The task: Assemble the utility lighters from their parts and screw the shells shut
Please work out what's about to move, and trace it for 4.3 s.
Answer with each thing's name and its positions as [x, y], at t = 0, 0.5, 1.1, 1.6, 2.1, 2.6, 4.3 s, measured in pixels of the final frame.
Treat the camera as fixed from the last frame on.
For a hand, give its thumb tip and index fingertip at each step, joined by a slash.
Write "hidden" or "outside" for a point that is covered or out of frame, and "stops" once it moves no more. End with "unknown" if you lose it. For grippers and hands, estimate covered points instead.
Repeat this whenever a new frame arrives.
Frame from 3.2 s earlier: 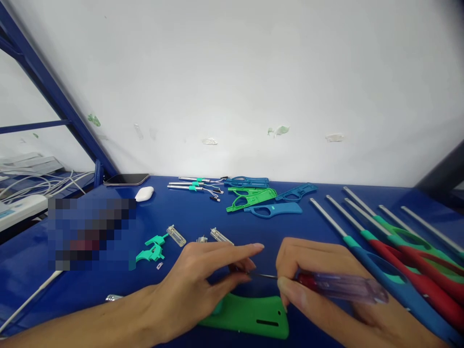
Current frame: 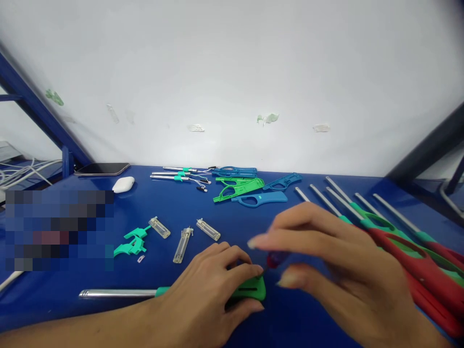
purple and red screwdriver: [274, 259] [267, 261] [269, 264] [268, 262] [268, 263] [268, 264] [413, 175]
right hand: [269, 261]/[251, 250] [271, 257]/[254, 251] [273, 258]/[260, 256] [280, 257]/[244, 249] [278, 259]/[261, 261] [282, 259]/[252, 260] [436, 136]/[435, 130]

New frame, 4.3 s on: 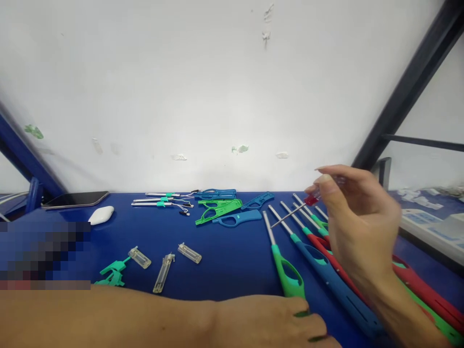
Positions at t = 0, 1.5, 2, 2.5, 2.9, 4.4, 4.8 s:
purple and red screwdriver: [310, 200] [240, 248] stops
green lighter shell half: [220, 204] [220, 204] [220, 204] [220, 204] [219, 205] [228, 206] [216, 230]
metal nozzle tube with teal collar and wires: hidden [150, 200] [150, 200] [150, 200] [144, 197] [158, 198] [142, 194]

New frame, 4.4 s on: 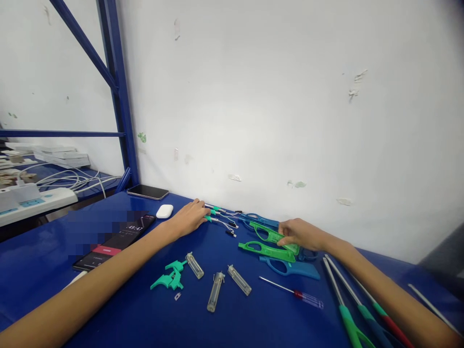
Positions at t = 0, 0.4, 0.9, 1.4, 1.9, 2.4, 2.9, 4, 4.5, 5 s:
green lighter shell half: [274, 237] [277, 263] outside outside outside outside outside outside outside outside
metal nozzle tube with teal collar and wires: [214, 209] [212, 204] [240, 253] [225, 293] [211, 332] [211, 324] [212, 321] [207, 323] [205, 326] [205, 327]
left hand: [211, 222]/[212, 212] [214, 212]/[215, 201] [226, 251]/[247, 250] unknown
right hand: [277, 243]/[275, 236] [278, 272]/[288, 275] outside outside outside outside outside outside outside outside

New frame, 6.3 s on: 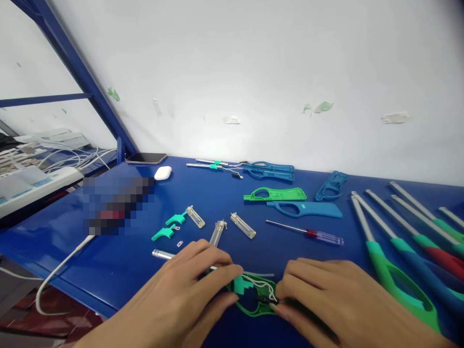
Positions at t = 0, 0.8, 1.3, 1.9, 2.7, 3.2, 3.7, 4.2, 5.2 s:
green lighter shell half: [270, 298] [271, 296] [274, 306] [275, 295] [279, 293] [278, 294] [277, 295] [278, 296] [282, 297]
teal plastic trigger: [243, 285] [252, 293] [256, 296] [262, 300] [264, 288] [264, 291] [263, 291] [263, 291] [267, 294]
left hand: [237, 290]/[247, 282] [224, 277]/[256, 283] [236, 276]/[253, 289] [230, 279]/[262, 290] [239, 269]/[258, 274] [235, 267]/[257, 279] [231, 266]/[255, 280] [229, 266]/[256, 280] [231, 273]/[260, 280]
right hand: [285, 300]/[284, 308] [289, 300]/[283, 309] [282, 304]/[282, 312] [290, 315]/[281, 318] [287, 301]/[284, 314] [291, 306]/[281, 314] [291, 301]/[279, 313] [296, 307]/[282, 313] [297, 302]/[292, 313]

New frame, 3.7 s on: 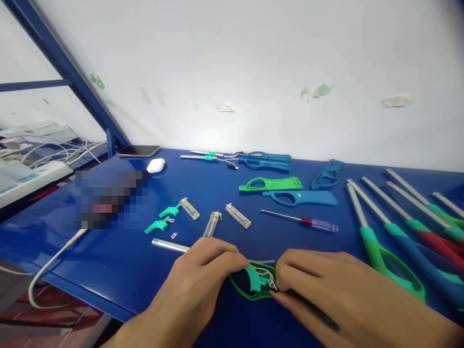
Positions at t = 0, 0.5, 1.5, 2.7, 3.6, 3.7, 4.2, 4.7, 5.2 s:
green lighter shell half: [270, 282] [271, 283] [275, 285] [279, 291] [282, 299] [282, 300] [281, 301] [283, 300] [286, 294]
metal nozzle tube with teal collar and wires: [207, 257] [206, 258] [208, 259] [207, 265] [208, 271] [208, 272] stops
teal plastic trigger: [256, 279] [256, 279] [260, 282] [262, 284] [264, 289] stops
left hand: [224, 256]/[248, 269] [222, 256]/[250, 269] [224, 263]/[253, 269] [223, 269]/[253, 275] [233, 277]/[252, 285] [238, 279]/[252, 287] [232, 275]/[254, 282] [241, 275]/[254, 285] [229, 273]/[253, 276]
right hand: [284, 288]/[272, 299] [288, 294]/[275, 299] [289, 289]/[285, 299] [276, 286]/[268, 274] [278, 266]/[281, 288] [280, 268]/[281, 289] [280, 275]/[276, 290] [292, 276]/[274, 284] [279, 299]/[286, 287]

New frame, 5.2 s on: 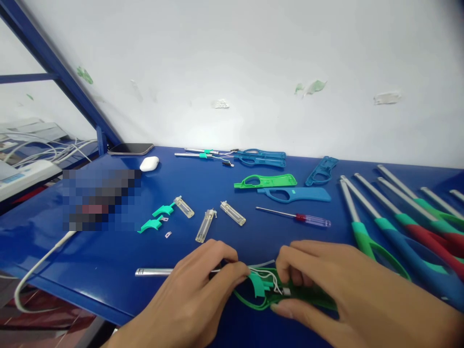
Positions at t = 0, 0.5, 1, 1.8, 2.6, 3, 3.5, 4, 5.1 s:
metal nozzle tube with teal collar and wires: [200, 273] [200, 273] [201, 274] [200, 277] [198, 283] [197, 284] [202, 269] [203, 268] [198, 269]
left hand: [223, 271]/[247, 273] [213, 270]/[249, 272] [222, 269]/[247, 274] [228, 272]/[248, 281] [249, 292]/[248, 298] [253, 291]/[252, 295] [255, 302]/[255, 282] [235, 283]/[256, 270] [185, 214]/[195, 208]
right hand: [273, 294]/[280, 282] [280, 286]/[292, 300] [282, 287]/[291, 302] [281, 293]/[288, 301] [281, 294]/[294, 305] [282, 285]/[290, 306] [275, 282]/[289, 302] [273, 283]/[289, 302] [282, 240]/[280, 258]

